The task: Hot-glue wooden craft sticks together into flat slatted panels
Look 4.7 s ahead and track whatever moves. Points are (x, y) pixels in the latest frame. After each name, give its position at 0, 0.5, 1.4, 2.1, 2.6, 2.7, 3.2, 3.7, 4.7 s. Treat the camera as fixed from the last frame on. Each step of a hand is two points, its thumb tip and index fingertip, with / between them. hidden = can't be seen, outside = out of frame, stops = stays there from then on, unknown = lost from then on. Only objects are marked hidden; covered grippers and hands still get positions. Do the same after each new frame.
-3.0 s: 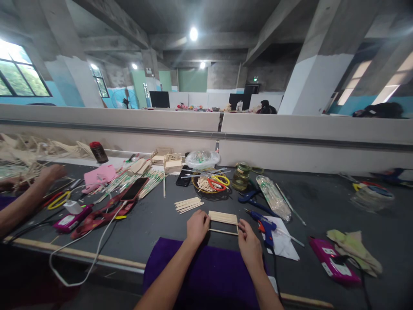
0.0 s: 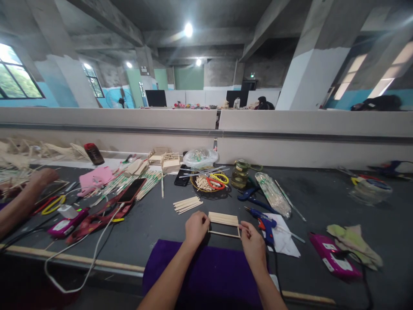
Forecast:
left hand: (206, 219)/(207, 223) (206, 219)/(207, 222) (208, 223)/(211, 212) (207, 224)/(210, 218) stops

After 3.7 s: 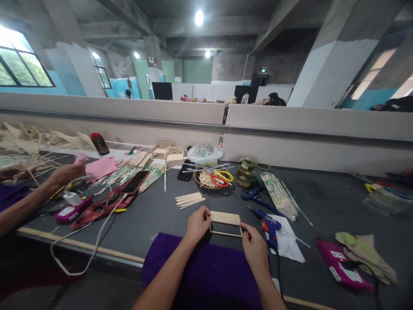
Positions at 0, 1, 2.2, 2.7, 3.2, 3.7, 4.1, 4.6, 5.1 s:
blue hot glue gun: (270, 224) (270, 224) (270, 224) (270, 224) (270, 224) (270, 224) (270, 224) (272, 221) (290, 223)
left hand: (207, 219)/(210, 216) (208, 219)/(210, 218) (228, 222)/(225, 225) (227, 224)/(225, 225) (235, 228)/(231, 226) (230, 226)/(229, 224) (228, 224)/(228, 224) stops
right hand: (247, 232)/(240, 224) (246, 233)/(242, 223) (242, 234)/(237, 224) (249, 231)/(248, 221) (246, 230)/(247, 225) (245, 228)/(246, 223) (275, 233)/(278, 236) (271, 228)/(278, 235) (289, 234)/(290, 236)

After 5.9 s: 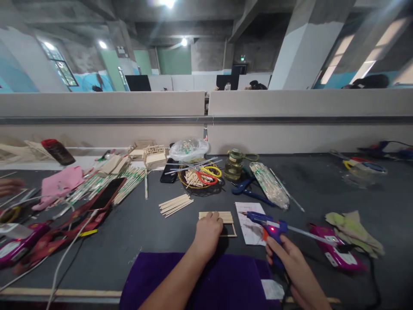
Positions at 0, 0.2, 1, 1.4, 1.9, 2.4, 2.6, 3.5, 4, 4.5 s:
blue hot glue gun: (272, 226) (268, 232) (257, 236) stops
left hand: (219, 225)/(218, 226) (219, 226)/(218, 227) (219, 226)/(218, 226) (218, 224)/(218, 225) (207, 214)/(209, 215) (203, 213)/(205, 214) stops
right hand: (266, 236)/(265, 238) (261, 243)/(259, 238) (255, 249)/(253, 237) (254, 248)/(253, 235) (254, 247)/(254, 234) (254, 247)/(255, 233) (254, 246)/(254, 234) (254, 247)/(255, 238) (255, 248)/(255, 238) (251, 247)/(248, 247)

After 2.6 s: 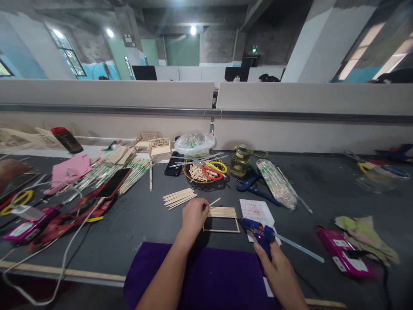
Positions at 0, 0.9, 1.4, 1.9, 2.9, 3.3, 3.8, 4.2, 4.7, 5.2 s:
blue hot glue gun: (260, 232) (261, 233) (261, 232) (262, 232) (222, 225) (223, 225) (223, 225) (223, 224) (223, 224) (256, 220)
single wooden craft stick: (210, 205) (210, 205) (210, 205) (209, 204) (201, 195) (202, 195) (202, 196) (202, 196) (202, 196) (210, 202)
left hand: (206, 207)/(208, 209) (206, 207)/(208, 209) (206, 207)/(209, 208) (204, 207)/(208, 207) (199, 198)/(201, 195) (200, 199)/(202, 196) (200, 199)/(202, 197) (200, 199)/(202, 197) (200, 199)/(202, 197) (207, 204)/(211, 203)
right hand: (258, 244)/(258, 231) (258, 245)/(259, 236) (259, 245)/(259, 236) (255, 245)/(251, 244) (222, 237)/(223, 222) (222, 237)/(224, 222) (222, 237)/(223, 223) (223, 237)/(224, 224) (223, 236)/(224, 222) (251, 230)/(249, 234)

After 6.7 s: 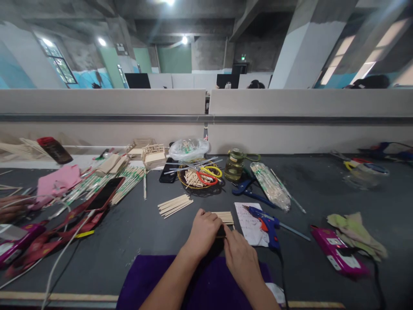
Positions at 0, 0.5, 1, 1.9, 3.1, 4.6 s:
left hand: (222, 225)/(219, 227) (222, 225)/(219, 227) (222, 225)/(220, 226) (196, 224)/(202, 212) (195, 224)/(202, 218) (172, 195)/(175, 205)
right hand: (229, 239)/(223, 226) (230, 240)/(224, 224) (229, 241)/(223, 226) (224, 239)/(220, 223) (224, 239)/(219, 223) (244, 235)/(241, 244)

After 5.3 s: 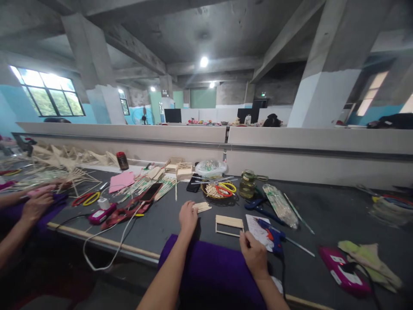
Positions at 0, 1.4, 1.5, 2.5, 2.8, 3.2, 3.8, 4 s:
left hand: (196, 209)/(196, 205) (197, 209)/(198, 209) (197, 209)/(198, 209) (203, 213)/(204, 215) (204, 217)/(207, 220) stops
right hand: (241, 234)/(243, 245) (235, 234)/(230, 232) (234, 234)/(229, 232) (234, 237)/(228, 233) stops

